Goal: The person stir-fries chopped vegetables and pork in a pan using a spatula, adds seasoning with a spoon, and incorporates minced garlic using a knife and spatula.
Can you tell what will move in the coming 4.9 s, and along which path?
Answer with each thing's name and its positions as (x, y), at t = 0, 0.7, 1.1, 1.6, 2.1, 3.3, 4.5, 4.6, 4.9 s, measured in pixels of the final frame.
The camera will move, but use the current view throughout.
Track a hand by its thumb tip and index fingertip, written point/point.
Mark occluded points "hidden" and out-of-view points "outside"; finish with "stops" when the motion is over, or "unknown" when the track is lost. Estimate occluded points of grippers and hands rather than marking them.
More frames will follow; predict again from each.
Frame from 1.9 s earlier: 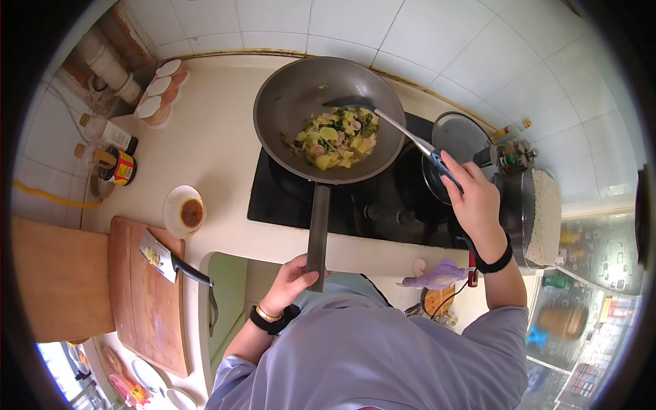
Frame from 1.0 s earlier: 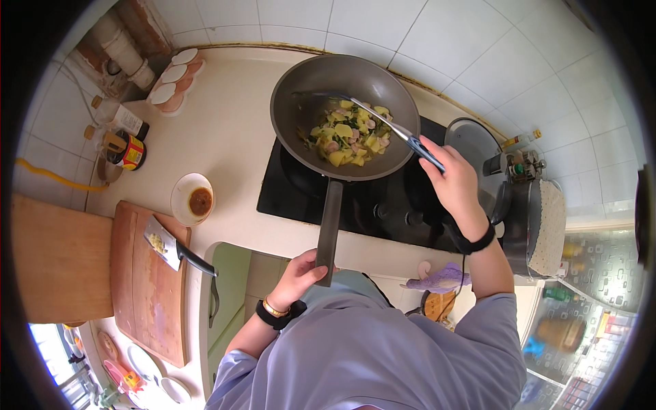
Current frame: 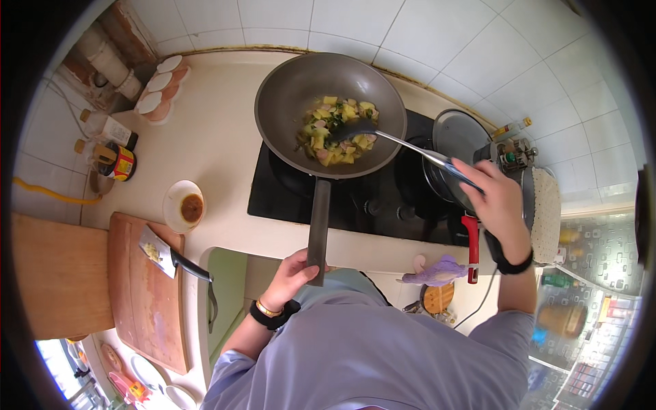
black spatula with steel shaft: (400, 141) (378, 123) (394, 153) (367, 136) (372, 112) (366, 120) (358, 128) (358, 129) (353, 132)
right hand: (467, 186)/(458, 162) (436, 165)/(430, 144) (460, 197)/(454, 174) (430, 184)/(425, 163) (418, 159)/(416, 147) (421, 155)/(411, 157) (414, 169)/(406, 161) stops

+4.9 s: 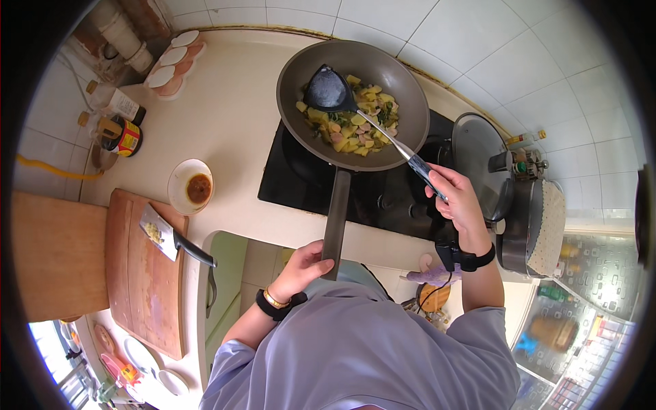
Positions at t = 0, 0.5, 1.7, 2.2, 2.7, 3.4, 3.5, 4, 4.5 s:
black spatula with steel shaft: (375, 125) (376, 130) (379, 105) (384, 106) (403, 111) (400, 124) (405, 121) (389, 132) (381, 140)
right hand: (433, 172)/(424, 165) (434, 176)/(425, 168) (425, 156)/(422, 145) (432, 160)/(431, 146) (447, 170)/(452, 152) (446, 181)/(445, 162) (452, 183)/(454, 163) (450, 189)/(445, 174) (446, 189)/(438, 179)

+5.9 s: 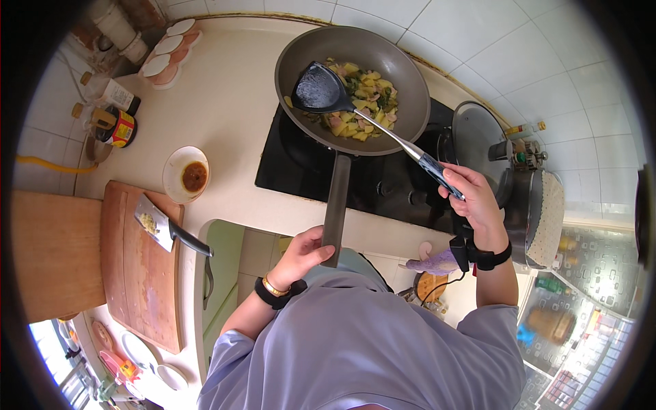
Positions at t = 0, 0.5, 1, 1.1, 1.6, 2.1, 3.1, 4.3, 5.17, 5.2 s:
black spatula with steel shaft: (373, 123) (369, 122) (367, 123) (366, 122) (365, 118) (387, 126) (415, 138) (411, 114) (445, 104) (444, 102)
small yellow potato slice: (288, 101) (285, 95) (282, 88) (282, 86) (279, 81) (329, 57) (372, 78) (344, 108) (385, 109) (384, 109)
left hand: (331, 249)/(341, 243) (332, 248)/(341, 243) (284, 189)/(291, 194) (263, 154)/(268, 149) (269, 84)/(273, 75) (247, 117)/(254, 102) (222, 199)/(226, 184) (242, 226)/(241, 209) (251, 225)/(250, 209) (251, 224)/(251, 209)
right hand: (448, 171)/(435, 164) (440, 168)/(426, 167) (439, 173)/(424, 170) (437, 171)/(422, 168) (433, 168)/(419, 164) (447, 186)/(430, 186) (460, 194)/(447, 191) (484, 139)/(470, 126) (518, 121)/(503, 110) (517, 119)/(501, 109)

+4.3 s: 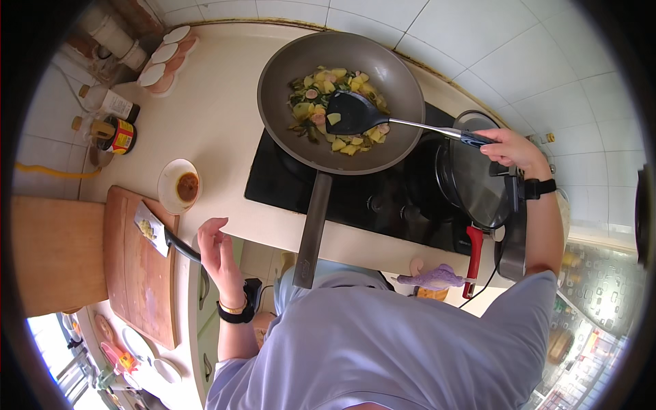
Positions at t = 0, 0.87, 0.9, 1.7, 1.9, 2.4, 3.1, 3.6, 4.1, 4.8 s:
black spatula with steel shaft: (406, 123) (443, 113) (442, 111) (425, 125) (418, 122) (406, 120) (420, 113) (405, 120) (427, 148) (373, 163)
small yellow potato slice: (333, 119) (375, 120) (374, 120) (353, 134) (347, 133) (332, 127) (353, 86) (337, 84) (355, 89) (324, 66)
left hand: (227, 240)/(225, 223) (235, 239)/(234, 224) (235, 239)/(234, 223) (235, 241)/(234, 225) (233, 244)/(232, 229) (232, 246)/(229, 230) (226, 246)/(226, 230) (217, 252)/(216, 239) (229, 256)/(228, 240) (407, 239)/(413, 237)
right hand: (484, 152)/(470, 137) (523, 134)/(507, 120) (521, 132)/(505, 119) (506, 142)/(489, 127) (499, 140)/(481, 125) (491, 139)/(472, 123) (482, 144)/(476, 146) (466, 157)/(462, 161) (492, 214)/(480, 210) (405, 272)/(412, 239)

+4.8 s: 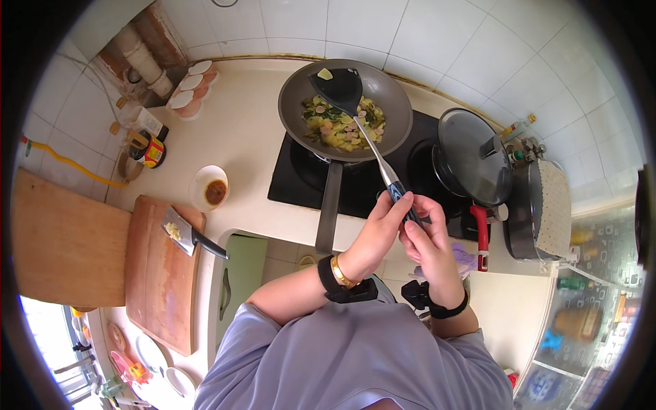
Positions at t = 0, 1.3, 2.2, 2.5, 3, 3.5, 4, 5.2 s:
black spatula with steel shaft: (368, 139) (395, 144) (396, 148) (371, 147) (362, 145) (367, 145) (362, 123) (416, 150)
small yellow potato slice: (325, 74) (352, 103) (344, 113) (319, 116) (309, 116) (312, 122) (316, 101) (360, 121)
left hand: (405, 195)/(413, 200) (438, 174)/(444, 187) (422, 223)/(420, 204) (321, 269)/(338, 260) unknown
right hand: (409, 224)/(411, 198) (446, 196)/(438, 180) (449, 182)/(444, 172) (421, 172)/(417, 165) (412, 175)/(410, 166) (416, 171)/(415, 162) (400, 144)/(399, 138) (468, 182)/(465, 173)

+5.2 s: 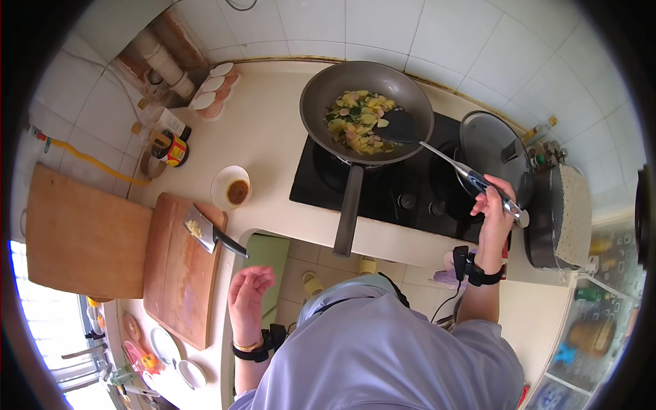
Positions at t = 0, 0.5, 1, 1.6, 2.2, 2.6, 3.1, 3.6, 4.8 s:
black spatula with steel shaft: (439, 153) (358, 171) (305, 214) (296, 204) (302, 213) (337, 295) (347, 348) (386, 137) (406, 148)
small yellow potato slice: (382, 123) (239, 190) (228, 269) (237, 290) (242, 315) (243, 409) hidden hidden hidden
left hand: (247, 277)/(260, 269) (188, 266)/(219, 245) (143, 296)/(156, 276) (149, 301)/(150, 286) (148, 308)/(157, 296) (162, 306)/(205, 303) (149, 297)/(200, 295) (161, 265)/(199, 255) (348, 249)/(355, 238)
right hand: (490, 187)/(487, 177) (546, 187)/(523, 165) (492, 132)/(460, 123) (409, 11)/(373, 33) outside/(380, 8) outside unknown

